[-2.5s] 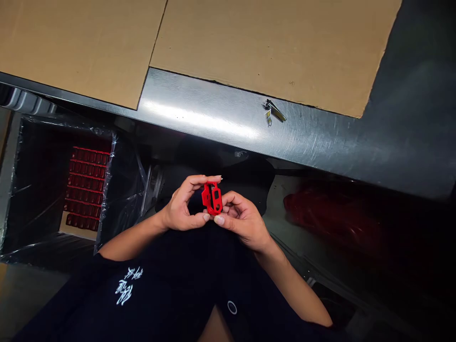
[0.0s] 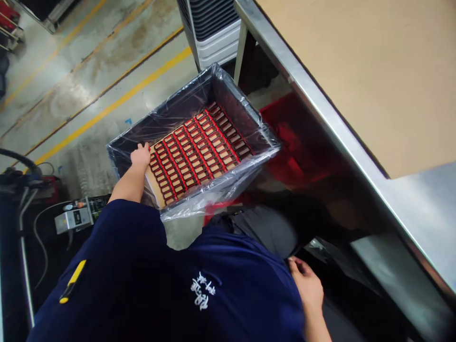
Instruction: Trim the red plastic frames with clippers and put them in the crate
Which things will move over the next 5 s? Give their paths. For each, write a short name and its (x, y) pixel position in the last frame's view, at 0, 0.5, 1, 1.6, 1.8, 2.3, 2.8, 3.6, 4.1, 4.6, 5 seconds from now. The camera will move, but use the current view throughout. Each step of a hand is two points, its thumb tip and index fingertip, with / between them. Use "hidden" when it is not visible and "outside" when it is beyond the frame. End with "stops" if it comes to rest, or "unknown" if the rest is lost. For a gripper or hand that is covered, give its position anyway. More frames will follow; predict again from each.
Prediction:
right hand: (290, 259)/(289, 260) (290, 258)/(289, 257) (299, 257)/(293, 254) outside outside outside outside outside outside outside outside

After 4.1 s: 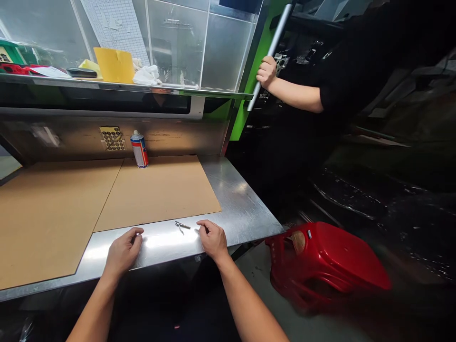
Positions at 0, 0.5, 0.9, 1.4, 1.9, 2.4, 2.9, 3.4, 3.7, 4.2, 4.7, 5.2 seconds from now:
left hand: (139, 235)/(142, 232) (139, 235)/(142, 232) (139, 235)/(142, 232) (139, 236)/(142, 232) (139, 236)/(143, 233) (139, 237)/(143, 233) (140, 237)/(144, 234) (145, 238)/(140, 250) (146, 236)/(138, 252) (148, 234)/(143, 246) (149, 231)/(147, 235) (151, 227)/(148, 227)
right hand: (203, 227)/(195, 224) (203, 226)/(195, 224) (203, 226)/(196, 224) (202, 228)/(194, 225) (201, 228)/(194, 225) (201, 228)/(195, 226) (201, 229)/(195, 227) (201, 229)/(195, 227) (201, 229)/(196, 227) (201, 226)/(197, 222) (200, 224)/(198, 221) (193, 220)/(196, 221)

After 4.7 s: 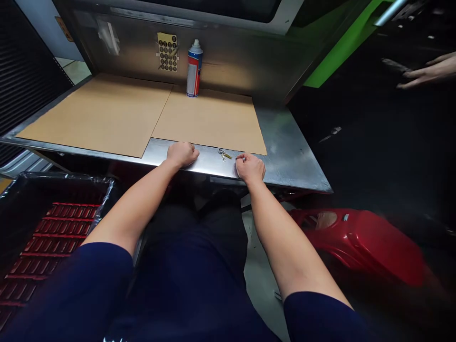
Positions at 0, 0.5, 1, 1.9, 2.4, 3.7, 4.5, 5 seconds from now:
pair of red and black plastic frames: hidden hidden hidden (255, 150) (201, 212) (188, 230) hidden hidden
smaller brown cardboard sheet: (211, 117) (211, 117) (211, 117) (211, 117) (211, 117) (211, 117) (215, 121) (222, 123)
left hand: (194, 151)/(190, 155) (197, 147)/(192, 148) (198, 137)/(192, 140) (226, 167)/(219, 150) (206, 195)/(202, 199) (196, 213)/(198, 213) (181, 144)/(179, 140) (192, 147)/(193, 147)
right hand: (241, 160)/(238, 158) (236, 153)/(237, 157) (260, 143)/(261, 146) (251, 156)/(254, 139) (200, 230)/(206, 197) (203, 215)/(201, 204) (260, 134)/(260, 138) (269, 139)/(271, 142)

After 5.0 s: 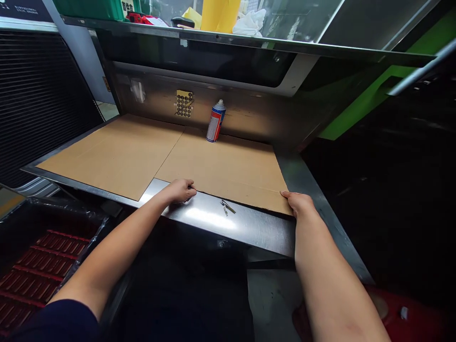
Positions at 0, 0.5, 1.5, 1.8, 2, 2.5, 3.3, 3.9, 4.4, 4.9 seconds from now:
blue, red and white spray can: (216, 122) (216, 122) (216, 122) (216, 122) (216, 122) (216, 122) (216, 122) (219, 122) (297, 19) hidden
left hand: (192, 193)/(194, 192) (197, 195)/(197, 194) (202, 197)/(202, 194) (204, 197)/(203, 194) (204, 197)/(202, 194) (202, 195)/(203, 191) (170, 190)/(174, 187) stops
right hand: (281, 190)/(282, 192) (282, 192)/(288, 196) (286, 195)/(292, 199) (286, 194)/(292, 198) (286, 194)/(291, 198) (285, 194)/(290, 197) (225, 137)/(235, 130) (219, 127)/(227, 127) (278, 57)/(299, 43) unknown

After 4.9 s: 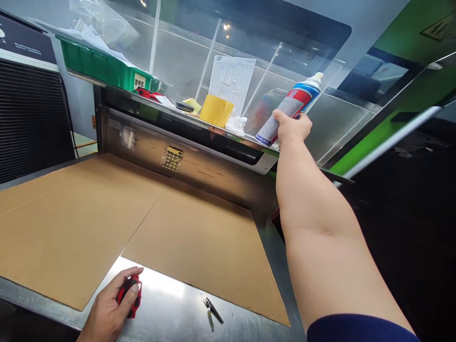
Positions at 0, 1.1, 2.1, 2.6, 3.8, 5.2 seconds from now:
pair of red and black plastic frames: (130, 294) outside outside outside outside outside
left hand: (138, 281)/(139, 270) outside outside outside outside outside

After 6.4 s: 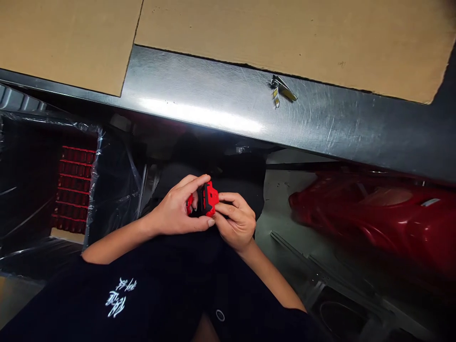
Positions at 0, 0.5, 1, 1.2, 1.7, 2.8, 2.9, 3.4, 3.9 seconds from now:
pair of red and black plastic frames: (204, 199) (207, 204) (210, 204) (213, 204) (218, 204) (201, 205) (201, 206) (198, 199) (195, 202)
left hand: (213, 219)/(214, 178) (209, 219)/(220, 181) (210, 213)/(205, 176) (214, 212)/(202, 186) (210, 209)/(206, 203) (210, 228)/(204, 183) (211, 228)/(204, 184) (206, 224)/(201, 177) (195, 229)/(201, 181)
right hand: (212, 206)/(207, 207) (214, 204)/(210, 204) (225, 210)/(222, 198) (209, 215)/(217, 195) (220, 209)/(216, 197) (211, 206)/(205, 199) (207, 207)/(200, 204) (208, 203)/(201, 202) (267, 105)/(301, 81)

